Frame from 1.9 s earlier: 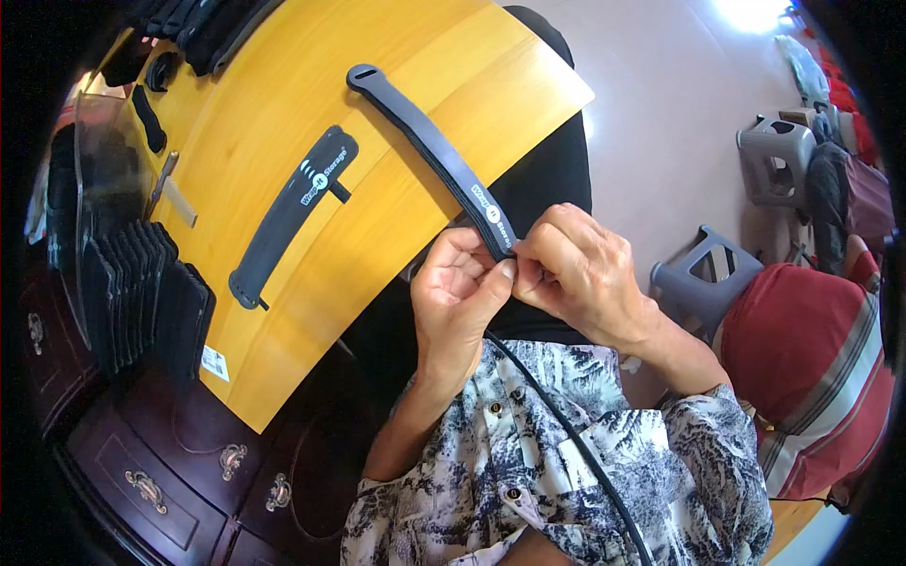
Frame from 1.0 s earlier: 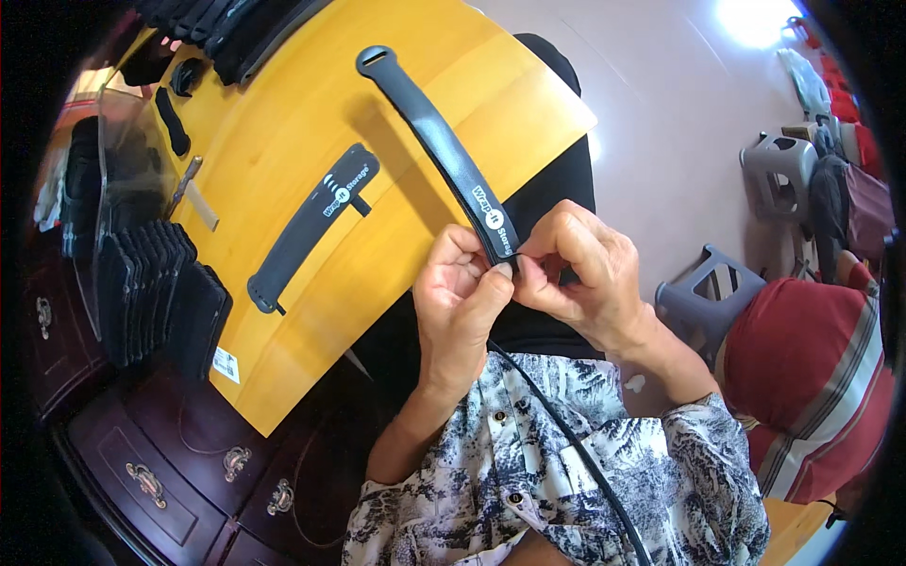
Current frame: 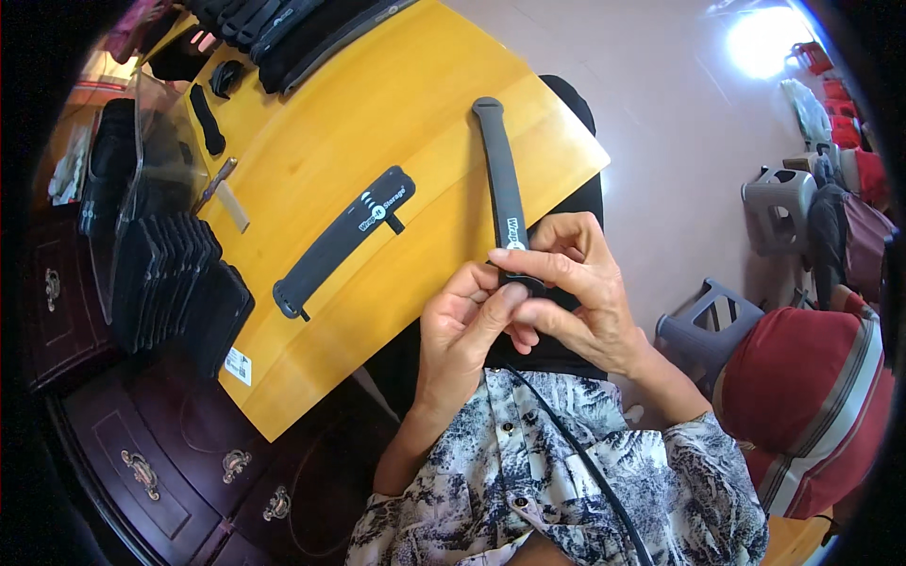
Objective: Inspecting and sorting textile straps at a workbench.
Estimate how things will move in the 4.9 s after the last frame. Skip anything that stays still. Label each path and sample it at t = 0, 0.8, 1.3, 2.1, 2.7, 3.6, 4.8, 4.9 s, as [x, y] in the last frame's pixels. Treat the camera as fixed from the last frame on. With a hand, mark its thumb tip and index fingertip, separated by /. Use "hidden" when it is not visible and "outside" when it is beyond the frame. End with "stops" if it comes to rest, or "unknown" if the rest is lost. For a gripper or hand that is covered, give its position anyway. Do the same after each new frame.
bunch of black hook-and-loop straps: [503, 184] [486, 230] [505, 221] [492, 222] [531, 220] [514, 209] stops
dark gray strap with white logo: hidden outside [433, 47] [391, 53] [379, 56] stops
left hand: [513, 285]/[518, 284] [470, 327]/[469, 343] [480, 311]/[493, 309] [480, 311]/[490, 294] [519, 310]/[540, 294] [558, 314]/[547, 297] [549, 308]/[544, 300] [550, 308]/[544, 300]
right hand: [514, 313]/[508, 257] outside [370, 93]/[370, 85] [338, 114]/[339, 94] [562, 323]/[566, 306] [577, 326]/[581, 310] [567, 328]/[572, 307] [565, 327]/[572, 308]

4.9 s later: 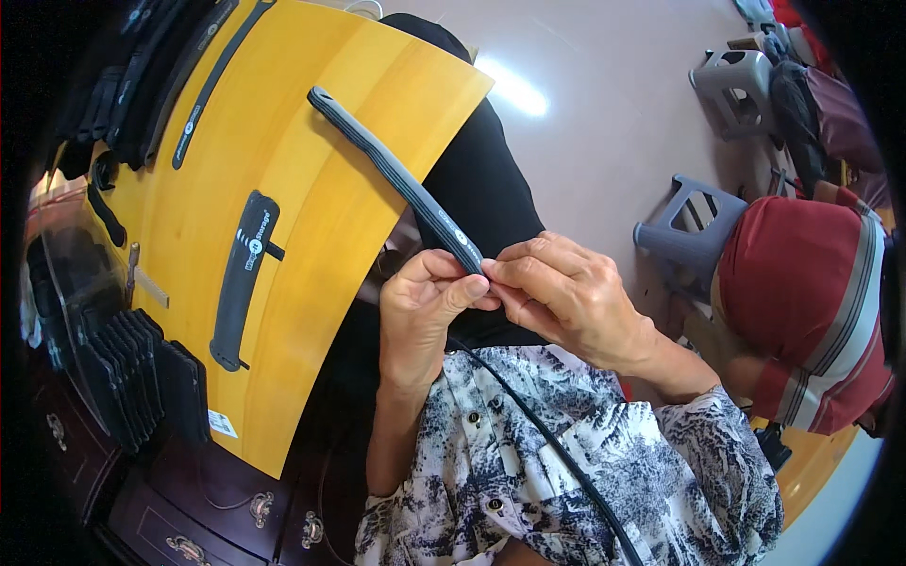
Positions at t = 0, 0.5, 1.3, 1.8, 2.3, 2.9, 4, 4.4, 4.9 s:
bunch of black hook-and-loop straps: [403, 180] [396, 181] [482, 161] [436, 154] [410, 135] [435, 179] [422, 216] [415, 216] [407, 206]
dark gray strap with white logo: hidden hidden hidden hidden hidden outside [253, 81] [244, 81] [242, 94]
left hand: [479, 278]/[471, 269] [479, 274]/[471, 267] [463, 282]/[475, 263] [443, 276]/[475, 260] [456, 276]/[487, 262] [413, 322]/[440, 318] [417, 326]/[435, 307] [411, 320]/[429, 301] [404, 313]/[420, 297]
right hand: [501, 297]/[501, 273] [495, 285]/[504, 268] [492, 285]/[497, 278] [470, 311]/[446, 253] [485, 271]/[456, 245] outside [215, 167]/[206, 154] [224, 181]/[216, 152] [269, 82]/[275, 63]

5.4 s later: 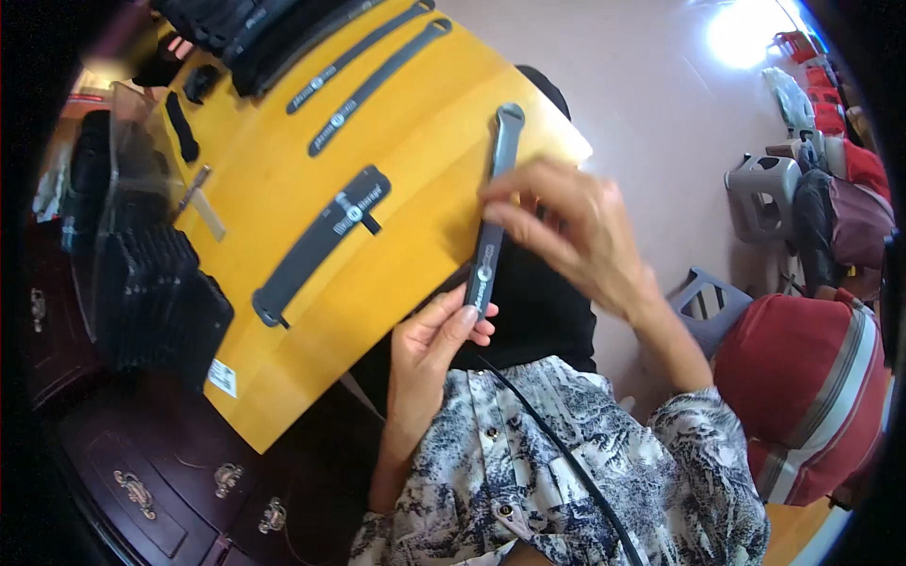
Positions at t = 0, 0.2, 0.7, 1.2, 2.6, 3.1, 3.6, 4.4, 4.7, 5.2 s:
bunch of black hook-and-loop straps: [497, 205] [505, 215] [542, 220] [520, 222] [514, 216] [498, 217] [512, 211] [513, 221] [548, 215] [532, 226]
left hand: [468, 309]/[480, 285] [478, 308]/[497, 288] [528, 318]/[534, 301] [535, 318]/[531, 298] [532, 314]/[527, 296] [534, 313]/[527, 295] [529, 315]/[520, 297] [516, 322]/[522, 322] [535, 326]/[542, 323] [484, 336]/[488, 336]
right hand: [501, 215]/[501, 196] [525, 310]/[526, 291] [547, 336]/[559, 311] [557, 335]/[561, 315] [542, 321]/[559, 319] [549, 320]/[555, 311] [543, 320]/[557, 312] [529, 353]/[535, 299] [549, 309]/[536, 281] [643, 20]/[627, 27]

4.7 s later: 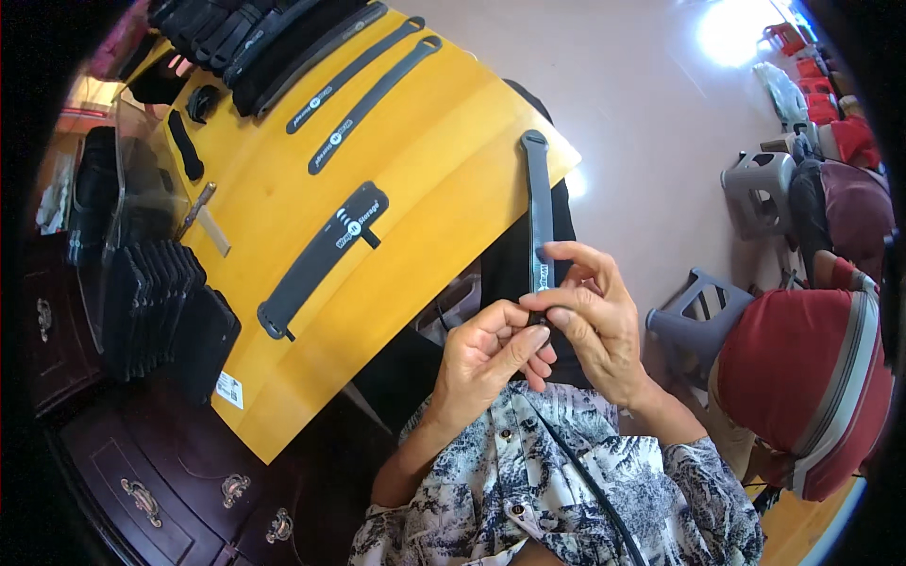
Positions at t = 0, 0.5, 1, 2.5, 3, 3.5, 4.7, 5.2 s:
bunch of black hook-and-loop straps: [541, 219] [525, 232] [310, 187] [243, 223] stops
dark gray strap with white logo: hidden [584, 80] [613, 47] [420, 295] [390, 315] [379, 314] [406, 298] [389, 302]
left hand: [535, 331]/[542, 328] [485, 345]/[488, 344] [301, 327]/[315, 310] [338, 375]/[346, 359] [306, 388]/[309, 376] [294, 387]/[281, 382] unknown
right hand: [548, 312]/[533, 286] [623, 22]/[609, 30] [711, 30]/[684, 15] [461, 184]/[426, 172] [444, 237]/[435, 209] [454, 231]/[462, 231] [459, 218]/[478, 216] [468, 214]/[481, 216]

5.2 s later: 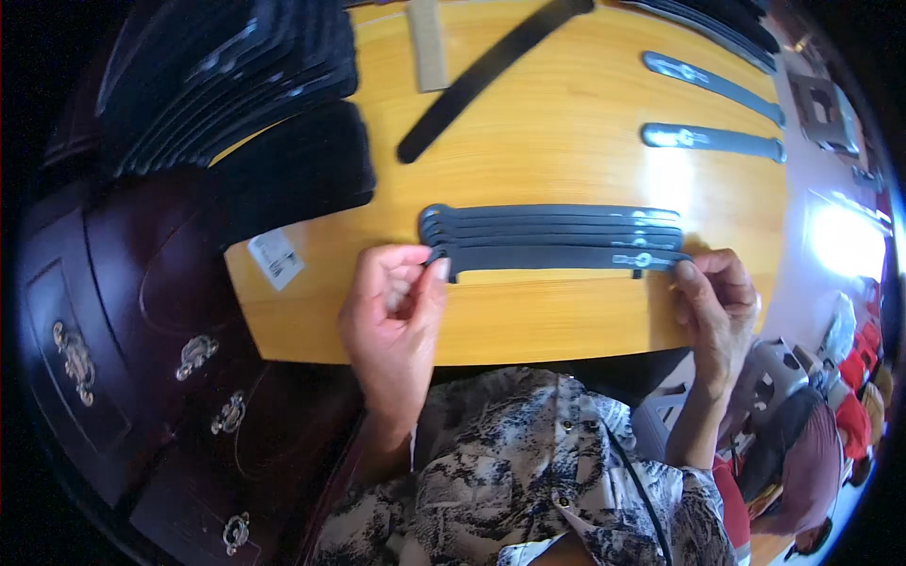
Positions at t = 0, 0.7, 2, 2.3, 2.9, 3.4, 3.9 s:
dark gray strap with white logo: [722, 141] [722, 141] [722, 141] [722, 141] [719, 163] [755, 277] [634, 292]
dark gray strap with white logo: [562, 258] [566, 255] [564, 241] stops
left hand: [435, 267]/[417, 258] [435, 267]/[419, 261] [469, 268]/[462, 253] [493, 245]/[486, 239] [493, 243]/[486, 242] [492, 251]/[486, 243] [508, 320]/[509, 299]
right hand: [684, 261]/[687, 269] [675, 259]/[680, 266] [655, 249]/[669, 255] [616, 232]/[643, 242] [693, 167]/[685, 138] [750, 259]/[746, 253] [671, 272]/[658, 256]

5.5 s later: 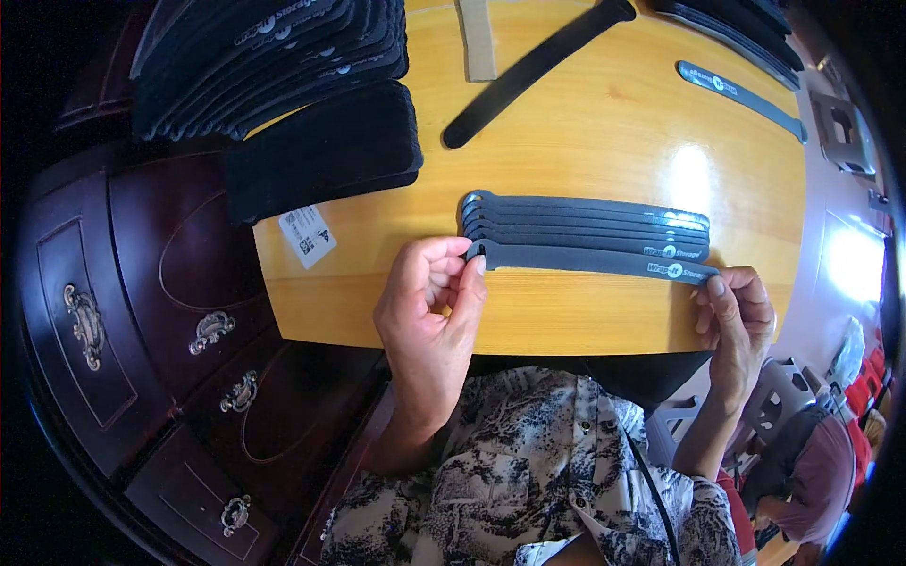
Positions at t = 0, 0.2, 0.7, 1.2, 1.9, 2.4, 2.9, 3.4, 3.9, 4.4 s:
dark gray strap with white logo: [752, 100] [752, 100] [752, 100] [752, 100] [752, 100] [752, 100] [748, 109] [759, 196] [676, 307] [616, 298]
dark gray strap with white logo: [595, 259] [594, 261] [603, 261] [614, 260] [600, 251] [591, 244] stops
left hand: [478, 263]/[461, 245] [477, 264]/[462, 245] [471, 267]/[473, 260] [471, 267]/[474, 259] [475, 257]/[472, 251] [529, 240]/[526, 233] [531, 251]/[532, 238] [577, 313]/[581, 298] [568, 334]/[573, 313] [485, 307]/[489, 281]
right hand: [719, 277]/[715, 284] [717, 275]/[714, 282] [709, 276]/[706, 283] [707, 273]/[705, 284] [700, 252]/[706, 263] [631, 246]/[656, 247] [739, 125]/[741, 100] [754, 208]/[757, 206] [685, 297]/[683, 277] [707, 304]/[695, 306]

